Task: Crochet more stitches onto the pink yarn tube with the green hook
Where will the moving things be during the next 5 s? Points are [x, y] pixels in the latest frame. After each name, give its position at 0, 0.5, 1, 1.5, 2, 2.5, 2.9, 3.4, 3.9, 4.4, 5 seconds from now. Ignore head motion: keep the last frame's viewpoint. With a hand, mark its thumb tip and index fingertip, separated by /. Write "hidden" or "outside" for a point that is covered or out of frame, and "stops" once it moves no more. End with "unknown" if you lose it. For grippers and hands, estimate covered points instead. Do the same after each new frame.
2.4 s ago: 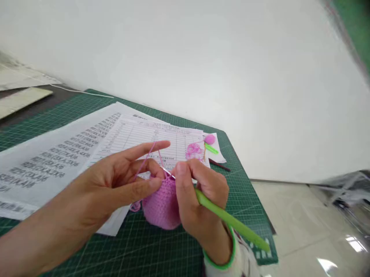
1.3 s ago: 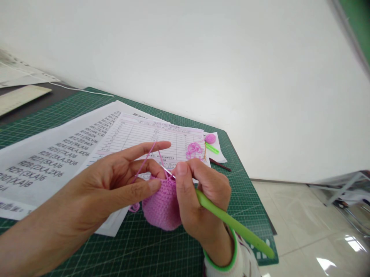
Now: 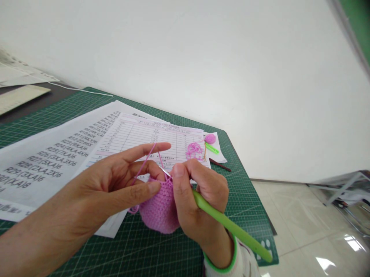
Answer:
green-handled crochet hook: [217, 215] [215, 215] [215, 216] [211, 222] [213, 210] [217, 197] [214, 203] [217, 194] [225, 197] [190, 226] [189, 235]
pink crocheted yarn tube: [160, 208] [159, 208] [158, 209] [156, 205] [158, 209] [159, 208] [158, 209] [161, 216] [155, 215] [148, 192] [147, 205]
left hand: [157, 184]/[160, 148] [157, 183]/[158, 147] [154, 183]/[157, 150] [157, 181]/[159, 145] [157, 182]/[158, 144] [157, 184]/[157, 144] [155, 184]/[158, 145] [160, 185]/[161, 147] [164, 185]/[165, 143] [165, 175]/[158, 143] [153, 173]/[155, 148]
right hand: [173, 169]/[191, 199] [172, 170]/[190, 199] [174, 170]/[187, 199] [176, 168]/[183, 197] [176, 171]/[177, 199] [173, 167]/[183, 198] [168, 167]/[175, 192] [174, 175]/[176, 204] [179, 177]/[168, 206] [154, 172]/[159, 189] [157, 180]/[160, 195]

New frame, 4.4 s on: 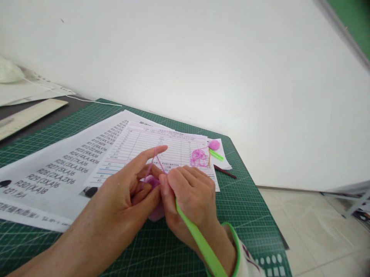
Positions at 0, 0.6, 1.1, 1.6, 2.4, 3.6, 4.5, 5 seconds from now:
green-handled crochet hook: [197, 235] [196, 243] [210, 241] [218, 239] [230, 235] [223, 232] [200, 243] [220, 244]
pink crocheted yarn tube: [155, 199] [154, 211] [156, 212] [156, 215] [155, 216] [162, 229] [159, 208] [165, 229]
left hand: [171, 182]/[165, 150] [160, 180]/[162, 155] [158, 179]/[160, 153] [165, 182]/[164, 185] [170, 186]/[170, 154] [171, 193]/[178, 163] [173, 179]/[168, 152] [170, 192]/[175, 163]
right hand: [161, 179]/[165, 196] [165, 187]/[168, 202] [170, 194]/[168, 204] [179, 190]/[172, 212] [180, 192]/[181, 221] [177, 188]/[185, 213] [178, 181]/[177, 201] [192, 193]/[209, 234]

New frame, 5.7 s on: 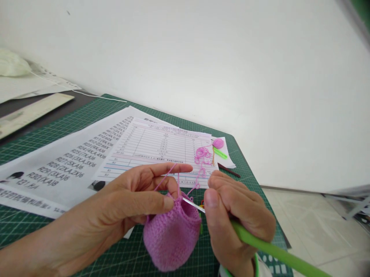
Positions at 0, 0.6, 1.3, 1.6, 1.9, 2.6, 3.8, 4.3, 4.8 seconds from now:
green-handled crochet hook: [250, 239] [260, 233] [227, 231] [225, 233] [223, 234] [229, 229] [236, 232] [243, 226] [251, 226]
pink crocheted yarn tube: [172, 235] [171, 239] [172, 221] [170, 217] [171, 217] [174, 221] [176, 215] stops
left hand: [172, 199]/[181, 165] [173, 203]/[183, 169] [179, 198]/[185, 166] [180, 192]/[174, 146] [178, 196]/[173, 143] [179, 189]/[177, 144] [178, 196]/[176, 151] [177, 191]/[174, 150] [182, 195]/[176, 151]
right hand: [207, 190]/[230, 231] [209, 193]/[241, 229] [196, 184]/[197, 208] [186, 191]/[182, 199] [183, 194]/[178, 195] [191, 188]/[190, 206] [198, 187]/[194, 211] [196, 189]/[191, 207] [192, 195]/[208, 224]

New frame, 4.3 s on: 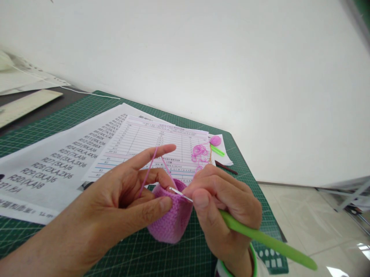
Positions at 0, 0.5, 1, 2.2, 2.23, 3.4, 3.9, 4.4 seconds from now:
green-handled crochet hook: [240, 228] [249, 226] [246, 227] [214, 247] [215, 248] [226, 242] [228, 237] [199, 239]
pink crocheted yarn tube: [170, 216] [169, 216] [167, 212] [164, 206] [164, 207] [167, 227] [164, 218] [162, 208]
left hand: [171, 192]/[169, 148] [177, 195]/[171, 150] [174, 198]/[167, 150] [166, 177]/[167, 149] [166, 177]/[168, 149] [162, 202]/[167, 155] unknown
right hand: [191, 189]/[185, 207] [187, 195]/[204, 225] [187, 194]/[195, 223] [181, 207]/[175, 198] [182, 206]/[175, 200] [192, 195]/[186, 210] [185, 189]/[195, 222] [181, 178]/[178, 207]

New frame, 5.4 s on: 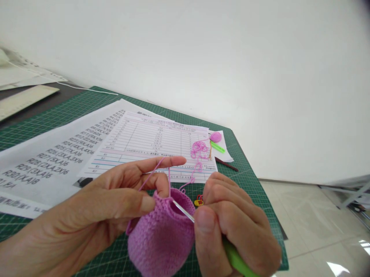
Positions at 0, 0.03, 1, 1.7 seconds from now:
green-handled crochet hook: [233, 255] [235, 256] [220, 230] [214, 241]
pink crocheted yarn tube: [161, 234] [162, 234] [161, 219] [161, 210]
left hand: [152, 197]/[169, 156] [151, 197]/[168, 156] [167, 201]/[167, 151] unknown

